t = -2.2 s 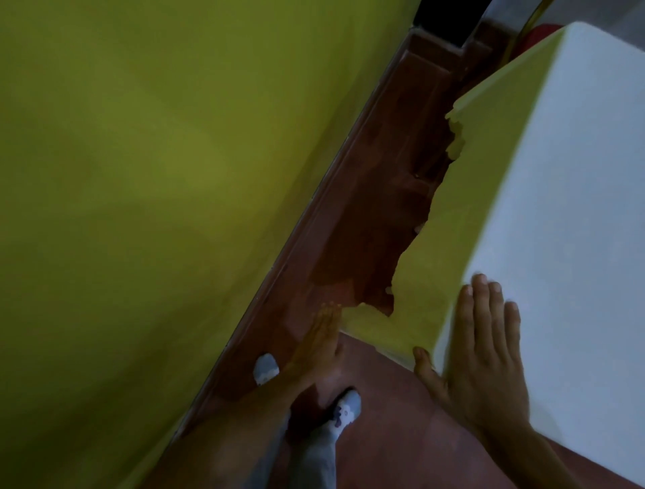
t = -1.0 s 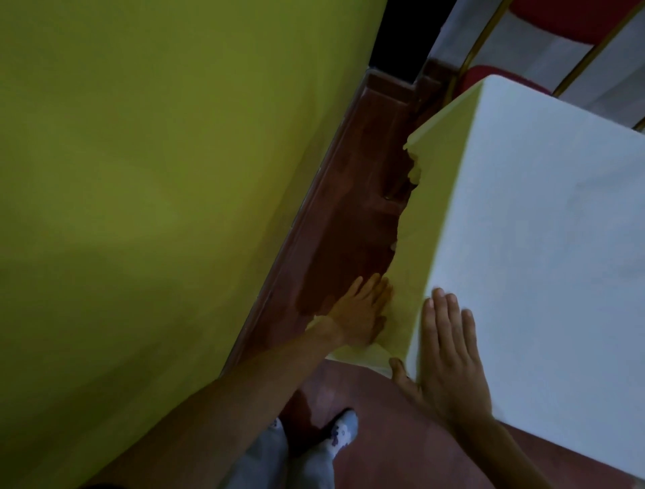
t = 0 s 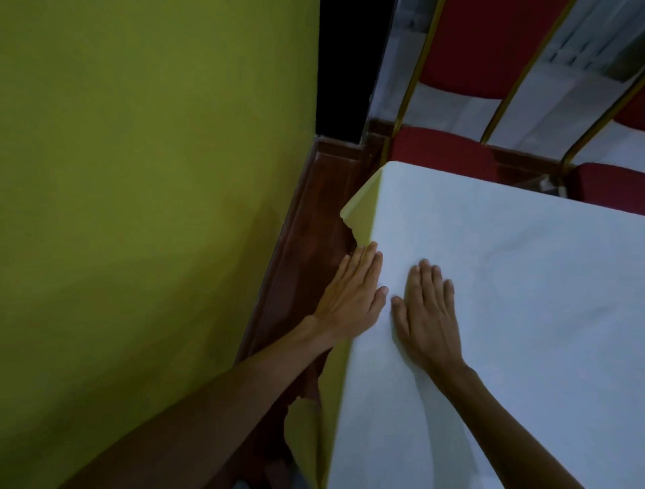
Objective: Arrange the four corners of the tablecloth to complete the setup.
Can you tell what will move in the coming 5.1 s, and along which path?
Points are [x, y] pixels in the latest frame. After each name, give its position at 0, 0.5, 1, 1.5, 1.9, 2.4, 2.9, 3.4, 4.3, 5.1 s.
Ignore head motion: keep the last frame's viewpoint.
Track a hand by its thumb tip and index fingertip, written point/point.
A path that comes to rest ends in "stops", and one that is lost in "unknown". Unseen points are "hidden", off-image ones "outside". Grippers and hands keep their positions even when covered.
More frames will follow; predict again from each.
white tablecloth: [514, 343] [491, 301] [475, 291] [461, 265] [447, 255] [449, 246] [451, 247] [456, 258] [434, 245] [434, 234]
left hand: [383, 287]/[375, 253] [397, 226]/[387, 195] [388, 234]/[379, 202] [385, 205]/[378, 177] [381, 211]/[376, 182] [383, 208]/[377, 180] [370, 183]/[367, 153] [353, 190]/[356, 184] [321, 226]/[332, 225] [362, 217]/[353, 187]
right hand: [398, 297]/[418, 270] [427, 208]/[446, 186] [414, 215]/[435, 191] [397, 194]/[420, 171] [387, 191]/[411, 167] [387, 182]/[407, 162] [387, 181]/[408, 161] [387, 181]/[407, 161] [383, 164]/[405, 164] [384, 166]/[406, 157]

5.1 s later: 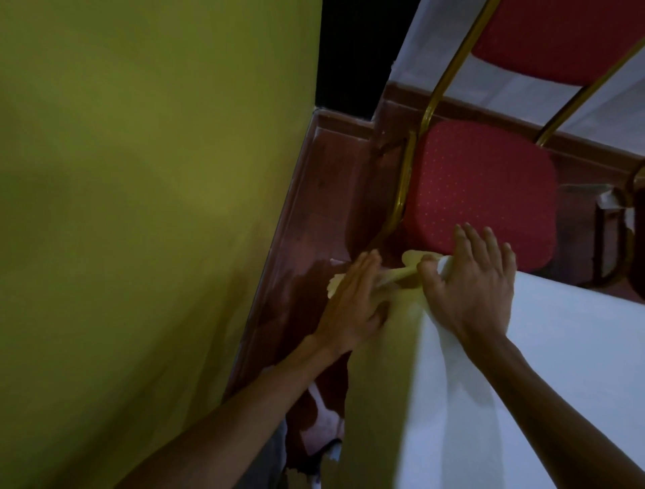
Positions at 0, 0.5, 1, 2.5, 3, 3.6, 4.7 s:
white tablecloth: [504, 388] [499, 382] [501, 378] [504, 384] [507, 392] [511, 389] [522, 388]
left hand: [385, 304]/[375, 257] [333, 298]/[344, 276] [400, 286]/[404, 236] [388, 282]/[397, 249] [300, 291]/[290, 280] [451, 331]/[431, 264] [443, 317]/[440, 263]
right hand: [432, 258]/[462, 230] [431, 256]/[462, 229] [430, 257]/[460, 230] [430, 257]/[462, 231] [430, 258]/[459, 235] [433, 259]/[450, 232] [520, 328]/[522, 271]

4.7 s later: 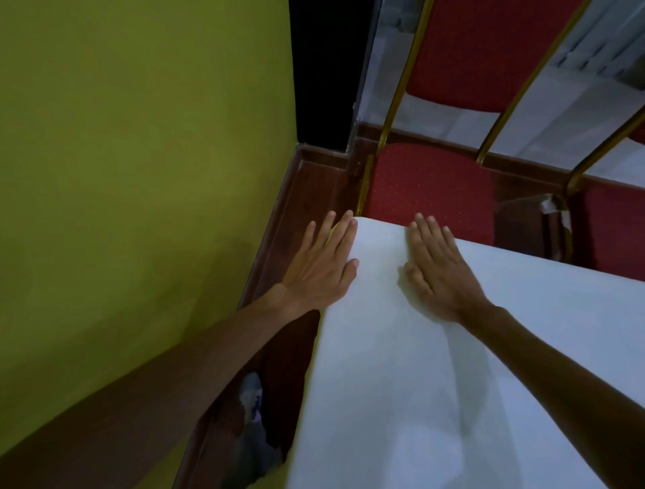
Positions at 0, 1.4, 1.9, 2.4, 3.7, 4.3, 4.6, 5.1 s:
white tablecloth: [474, 368] [521, 384] stops
left hand: [352, 260]/[350, 221] [368, 466]/[377, 394] outside outside [510, 378]/[483, 325] outside outside outside
right hand: [408, 264]/[413, 226] [376, 480]/[394, 400] outside outside/[566, 456] outside outside outside outside

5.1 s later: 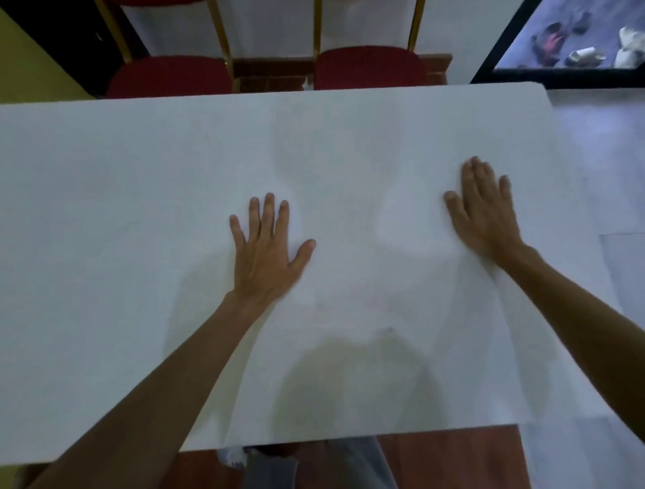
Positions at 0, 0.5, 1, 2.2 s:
left hand: [308, 244]/[283, 210] [221, 228]/[184, 207] [209, 235]/[176, 212] [290, 376]/[271, 313]
right hand: [450, 194]/[471, 168] [256, 336]/[232, 296] [328, 104]/[336, 77] [460, 343]/[476, 306]

